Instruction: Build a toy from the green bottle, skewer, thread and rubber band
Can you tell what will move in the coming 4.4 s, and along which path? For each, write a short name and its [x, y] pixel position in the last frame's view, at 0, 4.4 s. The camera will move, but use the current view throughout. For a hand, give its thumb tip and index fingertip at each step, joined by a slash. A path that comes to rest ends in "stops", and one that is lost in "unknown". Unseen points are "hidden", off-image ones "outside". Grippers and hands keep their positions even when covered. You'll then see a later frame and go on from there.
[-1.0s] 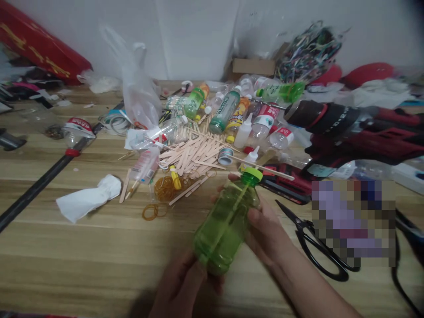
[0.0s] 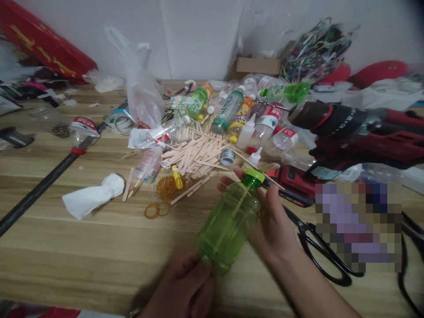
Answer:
green bottle with skewer and propeller: [230, 223] [241, 278]
right hand: [273, 179]/[238, 173] [276, 222]/[247, 212]

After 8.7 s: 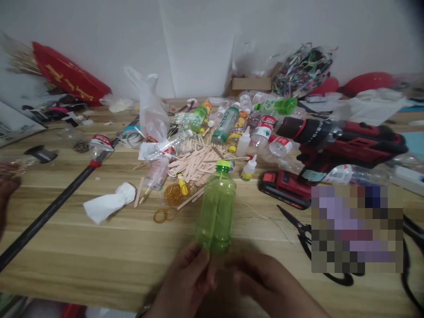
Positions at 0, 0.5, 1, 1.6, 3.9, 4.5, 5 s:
green bottle with skewer and propeller: [217, 210] [218, 212] [217, 212] [225, 213] stops
left hand: [214, 249]/[207, 268] [217, 244]/[208, 258] [219, 243]/[214, 256] [202, 260]/[202, 271] [208, 289]/[219, 289] [215, 263]/[223, 262] [215, 262]/[221, 271]
right hand: [230, 279]/[228, 285] [303, 242]/[298, 243] [289, 243]/[283, 238] [242, 254]/[233, 232] outside [219, 246]/[218, 265] [222, 241]/[227, 270]

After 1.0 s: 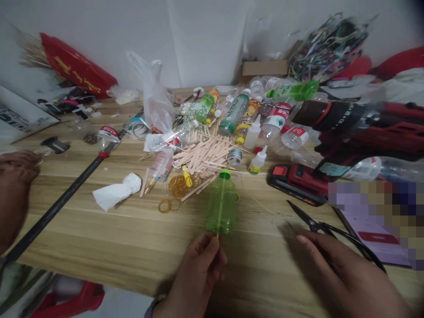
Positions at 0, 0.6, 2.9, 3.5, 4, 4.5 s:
green bottle with skewer and propeller: [222, 205] [230, 206] [230, 206] [231, 208] [233, 207] [235, 206]
left hand: [223, 236]/[217, 248] [205, 252]/[205, 261] [210, 280]/[221, 281] [218, 254]/[226, 254] [218, 254]/[224, 263] [207, 251]/[213, 254]
right hand: [299, 241]/[292, 235] [246, 248]/[238, 226] [225, 312]/[226, 309] [223, 239]/[221, 257] [225, 234]/[230, 262] [229, 236]/[227, 250]

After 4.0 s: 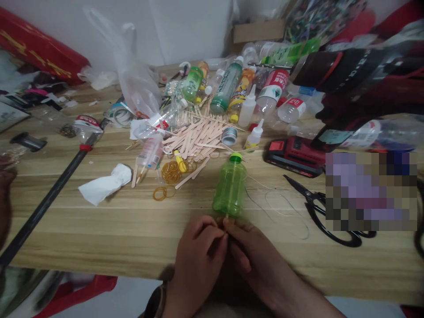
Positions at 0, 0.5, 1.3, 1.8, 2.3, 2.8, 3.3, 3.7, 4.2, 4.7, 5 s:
green bottle with skewer and propeller: [230, 187] [231, 186] [224, 187] [220, 188] [220, 190] [220, 186] [223, 191] [220, 186] [238, 186] [246, 181] [235, 187]
yellow rubber band: hidden hidden hidden hidden hidden [233, 227] [225, 241] [220, 230] [226, 234] [217, 231] [226, 241]
left hand: [217, 234]/[224, 242] [206, 232]/[212, 234] [239, 227]/[224, 246] [239, 227]/[223, 237] [240, 232]/[231, 244] [223, 224]/[220, 236] [223, 227]/[219, 244] [227, 228]/[215, 252] [224, 230]/[224, 249] [192, 231]/[192, 245] [216, 262]/[230, 274]
right hand: [223, 215]/[229, 240] [227, 216]/[226, 229] [231, 219]/[231, 236] [228, 224]/[228, 244] [231, 230]/[233, 243] [254, 223]/[251, 231] [220, 258]/[220, 261] [216, 232]/[210, 242] [222, 231]/[220, 245] [231, 224]/[229, 229] [226, 235]/[228, 251]

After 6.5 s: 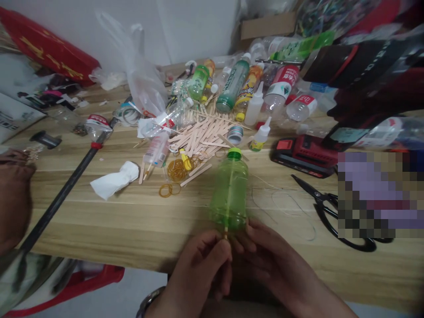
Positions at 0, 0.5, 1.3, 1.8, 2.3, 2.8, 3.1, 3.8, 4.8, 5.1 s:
green bottle with skewer and propeller: [230, 191] [271, 217] [242, 188] [255, 187] [253, 182] [253, 182] [259, 179] [235, 178] [229, 184] [238, 189]
yellow rubber band: [237, 233] [245, 262] [229, 233] [229, 236] [234, 238] [234, 230] [233, 227] [231, 228] [231, 231] [230, 242]
left hand: [234, 236]/[227, 260] [242, 251]/[227, 276] [234, 233]/[229, 259] [229, 229]/[218, 238] [236, 250]/[222, 266] [236, 239]/[233, 250] [239, 232]/[239, 254] [230, 224]/[226, 245] [224, 231]/[223, 247] [229, 238]/[228, 255]
right hand: [243, 231]/[246, 242] [250, 292]/[259, 304] [225, 232]/[230, 252] [228, 234]/[225, 241] [237, 226]/[233, 229] [232, 229]/[228, 229] [233, 230]/[229, 232] [232, 228]/[234, 237] [231, 235]/[249, 276] [223, 259]/[244, 287]

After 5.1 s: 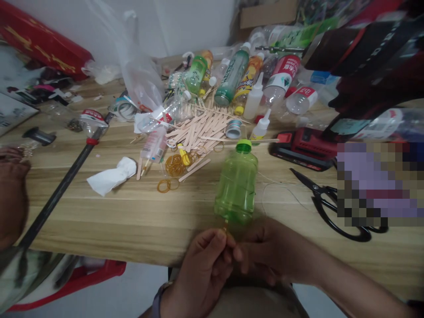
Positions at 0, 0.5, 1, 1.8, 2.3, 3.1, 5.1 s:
green bottle with skewer and propeller: [237, 183] [233, 182] [234, 178] [228, 182] [223, 184] [216, 185] [214, 189]
yellow rubber band: [229, 235] [225, 226] [227, 221] [227, 227] [225, 229] [223, 229] hidden
left hand: [228, 231]/[227, 248] [226, 230]/[226, 252] [230, 227]/[221, 242] [227, 221]/[218, 237] [225, 228]/[213, 240] [229, 224]/[223, 234] [238, 233]/[233, 231]
right hand: [222, 251]/[242, 277] [224, 233]/[230, 251] [222, 222]/[224, 235] [217, 231]/[221, 258] [218, 231]/[219, 254] [231, 231]/[224, 239] unknown

